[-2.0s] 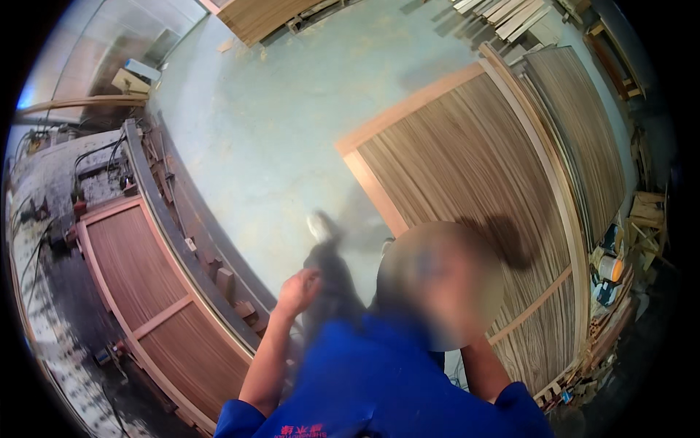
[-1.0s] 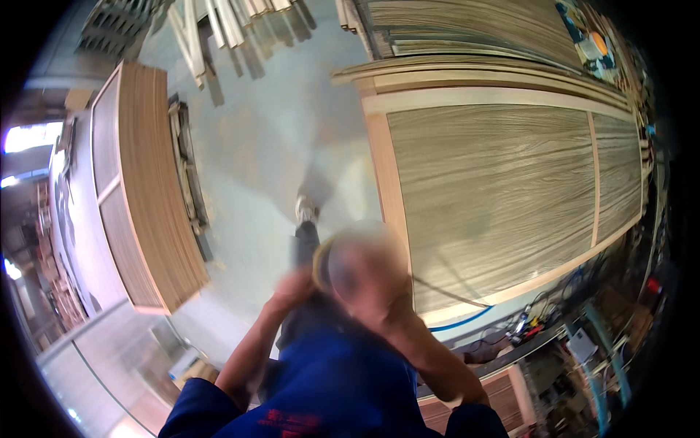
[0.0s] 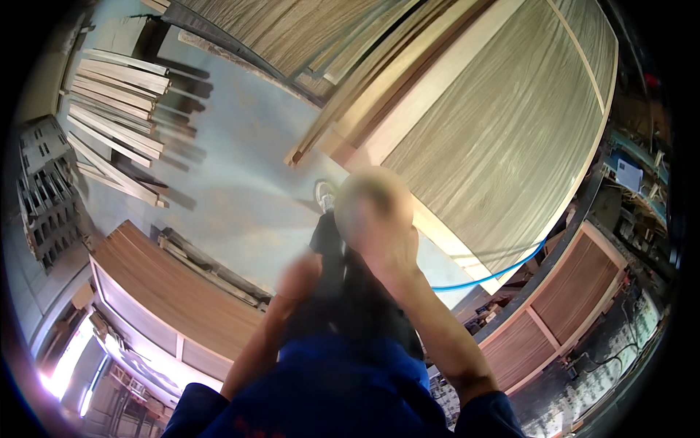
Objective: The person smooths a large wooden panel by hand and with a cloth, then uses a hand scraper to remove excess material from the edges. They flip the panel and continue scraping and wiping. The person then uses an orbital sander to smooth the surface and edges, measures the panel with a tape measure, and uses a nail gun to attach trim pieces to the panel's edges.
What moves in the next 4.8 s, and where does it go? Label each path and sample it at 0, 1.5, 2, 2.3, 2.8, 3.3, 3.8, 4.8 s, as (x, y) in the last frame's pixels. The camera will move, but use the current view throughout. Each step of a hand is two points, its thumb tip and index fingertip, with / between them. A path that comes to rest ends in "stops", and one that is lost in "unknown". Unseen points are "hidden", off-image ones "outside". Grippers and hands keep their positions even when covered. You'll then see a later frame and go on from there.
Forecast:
black and yellow orbital sander: (370, 203) (412, 260) (371, 196) (452, 266) (490, 301) (490, 302) (528, 320) (637, 122)
blue air hose: (492, 276) (485, 313) (430, 296) (433, 316) (476, 272) (485, 274) (525, 238) (615, 173)
left hand: (317, 270)/(316, 263) (358, 171)/(347, 145) (303, 171)/(304, 176) (408, 189)/(416, 170) (479, 211)/(492, 185) (471, 207)/(485, 183) (520, 183)/(522, 157) (586, 25)/(580, 10)
right hand: (356, 226)/(363, 193) (401, 270)/(422, 250) (356, 220)/(366, 193) (435, 276)/(457, 266) (479, 308)/(495, 299) (482, 315)/(490, 302) (525, 322)/(532, 314) (640, 127)/(635, 117)

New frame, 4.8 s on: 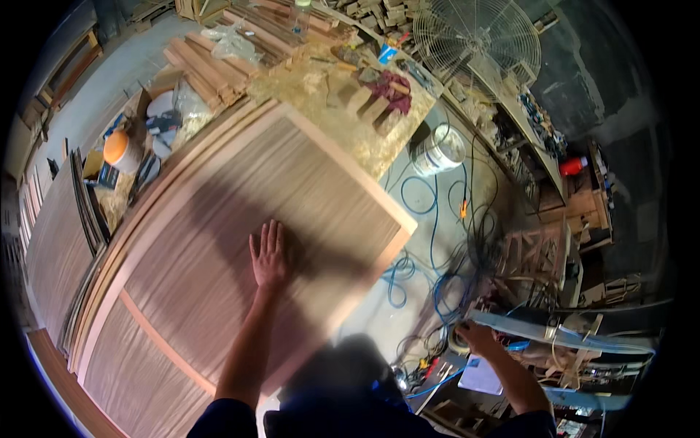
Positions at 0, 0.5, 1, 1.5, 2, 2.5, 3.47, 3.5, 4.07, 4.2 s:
black and yellow orbital sander: (460, 334) (448, 107) hidden hidden hidden hidden hidden hidden hidden hidden
blue air hose: (435, 385) (458, 186) (428, 187) (428, 187) (428, 187) hidden hidden hidden hidden hidden
cardboard box of sanding discs: (164, 116) (164, 116) (164, 116) (164, 116) (164, 116) (164, 116) (179, 103) (181, 106) (162, 127) (162, 127)
left hand: (287, 250)/(275, 226) (306, 167)/(289, 146) (307, 173)/(288, 153) (302, 178)/(286, 155) (311, 175)/(290, 153) (228, 195)/(208, 184) (225, 198)/(202, 191) (225, 197)/(202, 190) (228, 205)/(202, 195) (230, 208)/(204, 196)
right hand: (468, 339)/(456, 328) (450, 116)/(441, 98) (405, 84)/(404, 76) (395, 73)/(394, 67) (348, 76)/(344, 71) (198, 103)/(202, 98) (195, 106)/(190, 109) (196, 108)/(192, 111) (164, 86)/(164, 88) (163, 97)/(160, 101)

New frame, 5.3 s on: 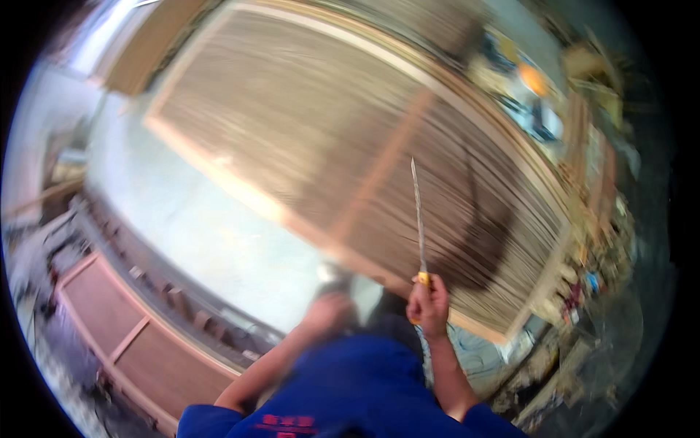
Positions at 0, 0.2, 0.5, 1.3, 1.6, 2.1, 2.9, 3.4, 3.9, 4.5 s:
yellow-handled hand saw: (421, 246) (315, 212) (213, 152) (155, 137) (157, 140) (150, 166) (214, 257) (292, 333) (451, 257) (544, 96)
left hand: (347, 312)/(354, 304) (264, 249)/(267, 243) (198, 221)/(203, 214) (159, 119)/(164, 127) (158, 116)/(163, 126) (159, 115)/(164, 124) (148, 149)/(148, 152) (297, 216)/(310, 204) (446, 223)/(458, 199) (453, 216)/(463, 191)
right hand: (424, 281)/(418, 280) (328, 242)/(314, 247) (215, 171)/(214, 186) (152, 144)/(149, 151) (152, 145)/(151, 152) (140, 182)/(137, 188) (146, 242)/(150, 243) (266, 336)/(272, 329) (438, 271)/(444, 263) (540, 101)/(538, 99)

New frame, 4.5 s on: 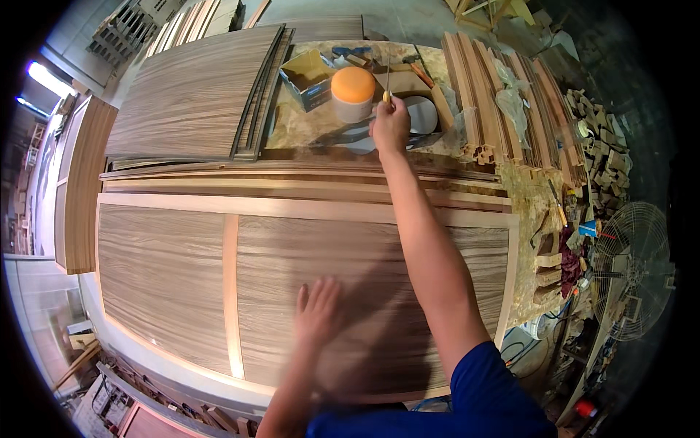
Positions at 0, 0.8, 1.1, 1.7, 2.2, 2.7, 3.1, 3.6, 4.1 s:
black and yellow orbital sander: hidden hidden hidden (586, 272) (586, 272) (582, 263) (571, 246) (579, 248) (579, 248)
blue air hose: hidden hidden hidden (511, 354) (526, 338) (535, 327) (544, 322) (567, 290) (567, 290)
narrow wooden-handled scraper: hidden hidden hidden hidden hidden (503, 271) (489, 272) (485, 273) (483, 273)
wide putty knife: hidden hidden hidden (575, 244) (575, 244) (575, 244) (562, 235) (564, 219) (540, 201)
maroon cloth: (569, 261) (569, 261) (569, 261) (569, 261) (569, 261) (569, 261) (569, 261) (566, 255) (545, 197)
left hand: (340, 312)/(335, 285) (335, 312)/(333, 284) (329, 310)/(328, 282) (404, 316)/(399, 289) (470, 292)/(468, 268) (507, 281)/(505, 289) (494, 280)/(487, 292) (490, 282)/(486, 294) (488, 281)/(484, 293)
right hand: (380, 104)/(381, 99) (457, 100)/(460, 92) (437, 260)/(434, 257) (528, 279)/(528, 278) (511, 220)/(511, 218) (578, 273)/(587, 263) (573, 254)/(580, 239) (552, 237)/(561, 227) (543, 218)/(548, 206)

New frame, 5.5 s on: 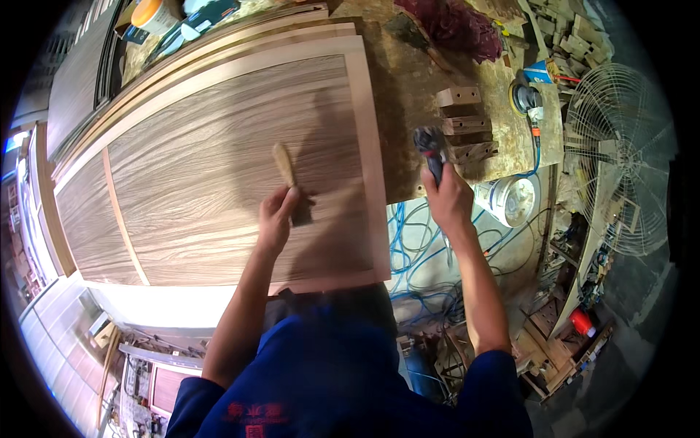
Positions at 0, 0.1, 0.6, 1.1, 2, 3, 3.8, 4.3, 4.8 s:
narrow wooden-handled scraper: (291, 183) (263, 207) (263, 227) (197, 217) (173, 291) (172, 292) (124, 167) (113, 169) (130, 193)
blue-gray nail gun: (431, 151) (418, 141) (418, 157) stops
left hand: (295, 188)/(307, 190) (267, 215)/(282, 215) (250, 256)/(258, 251) (146, 219)/(135, 202) (133, 210)/(123, 191) (137, 206)/(126, 189) (155, 228)/(138, 205) unknown
right hand: (426, 171)/(441, 176) (414, 162)/(430, 164) (289, 228)/(293, 215) (193, 225)/(193, 222) (176, 290)/(167, 288) (172, 290)/(167, 290) (121, 171)/(122, 166) (112, 170)/(111, 169) (128, 193)/(126, 191)

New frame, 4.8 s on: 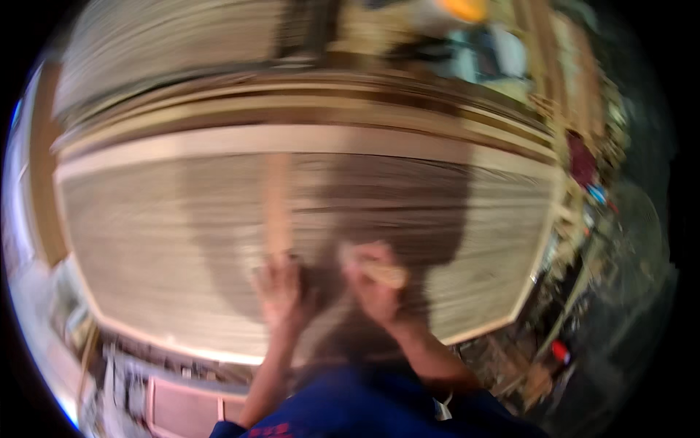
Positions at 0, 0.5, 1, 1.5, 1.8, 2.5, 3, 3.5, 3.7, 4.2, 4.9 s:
narrow wooden-handled scraper: (372, 267) (528, 269) (544, 244) (545, 244) (545, 246) (512, 277) hidden hidden hidden hidden (363, 345)
left hand: (310, 290)/(287, 258) (281, 277)/(251, 256) (240, 256)/(209, 248) (237, 258)/(206, 250) (239, 258)/(208, 250) (298, 261)/(263, 248) (321, 281)/(305, 249) (317, 265)/(297, 235) (318, 265)/(295, 233) unknown
right hand: (349, 262)/(353, 260) (520, 261)/(521, 257) (539, 240)/(544, 241) (541, 240)/(546, 238) (540, 242)/(545, 242) (501, 279)/(503, 274) (384, 331)/(382, 332) (341, 359)/(339, 358) (339, 360)/(339, 358) (337, 357)/(341, 356) (342, 361)/(333, 356)

